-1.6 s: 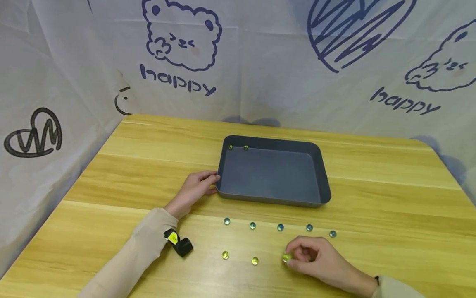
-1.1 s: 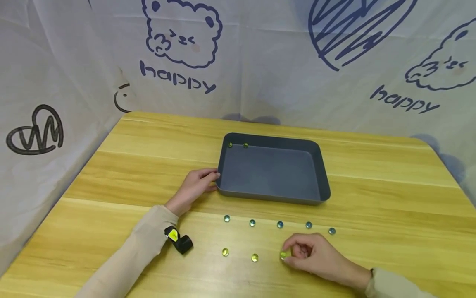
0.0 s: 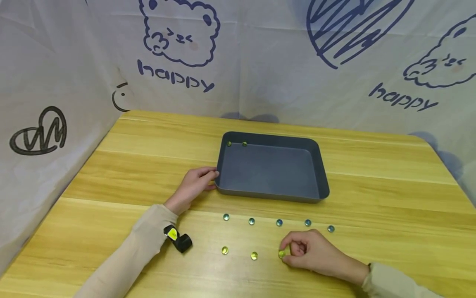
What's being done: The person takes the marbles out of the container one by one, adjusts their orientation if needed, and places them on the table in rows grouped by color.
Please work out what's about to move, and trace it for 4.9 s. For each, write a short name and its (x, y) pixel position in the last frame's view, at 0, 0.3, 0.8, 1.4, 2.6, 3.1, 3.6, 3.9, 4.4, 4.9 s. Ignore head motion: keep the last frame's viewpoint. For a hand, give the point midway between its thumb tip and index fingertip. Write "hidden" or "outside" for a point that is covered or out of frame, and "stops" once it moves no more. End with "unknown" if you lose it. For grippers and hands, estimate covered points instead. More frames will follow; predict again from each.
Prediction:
right hand: (276, 250) (276, 251) (278, 252) (277, 252) (278, 246) (288, 199) (272, 134) (257, 125) (247, 128) (246, 143)

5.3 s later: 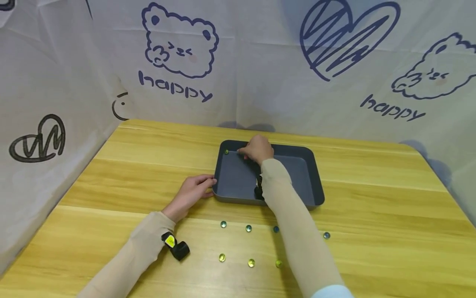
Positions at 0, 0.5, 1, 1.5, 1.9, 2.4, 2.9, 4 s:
yellow glass marble: (242, 148) (242, 142) (241, 135) (254, 163) (276, 182) (294, 209) (305, 223) (314, 256)
right hand: (240, 155) (238, 153) (239, 138) (253, 165) (273, 183) (289, 209) (298, 221) (309, 252)

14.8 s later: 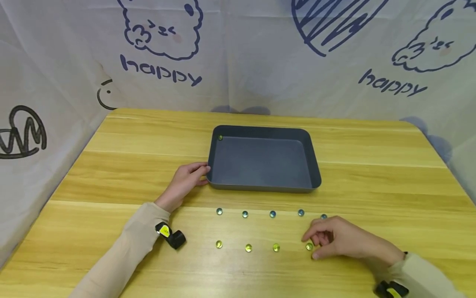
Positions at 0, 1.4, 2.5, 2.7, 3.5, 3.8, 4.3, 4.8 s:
right hand: (302, 243) (302, 244) (301, 244) (301, 243) (309, 215) (292, 156) (251, 125) (230, 140)

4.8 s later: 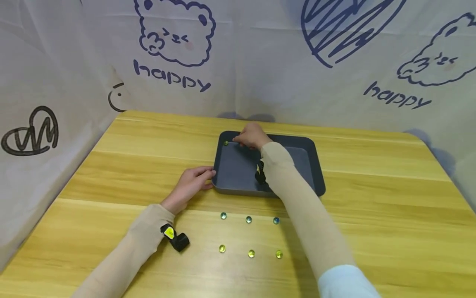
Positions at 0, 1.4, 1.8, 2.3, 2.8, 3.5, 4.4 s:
yellow glass marble: (226, 143) (263, 115) (301, 171) (333, 227) (349, 249) (338, 256) (338, 258)
right hand: (237, 144) (260, 121) (297, 171) (327, 224) (340, 244) (331, 252) (330, 254)

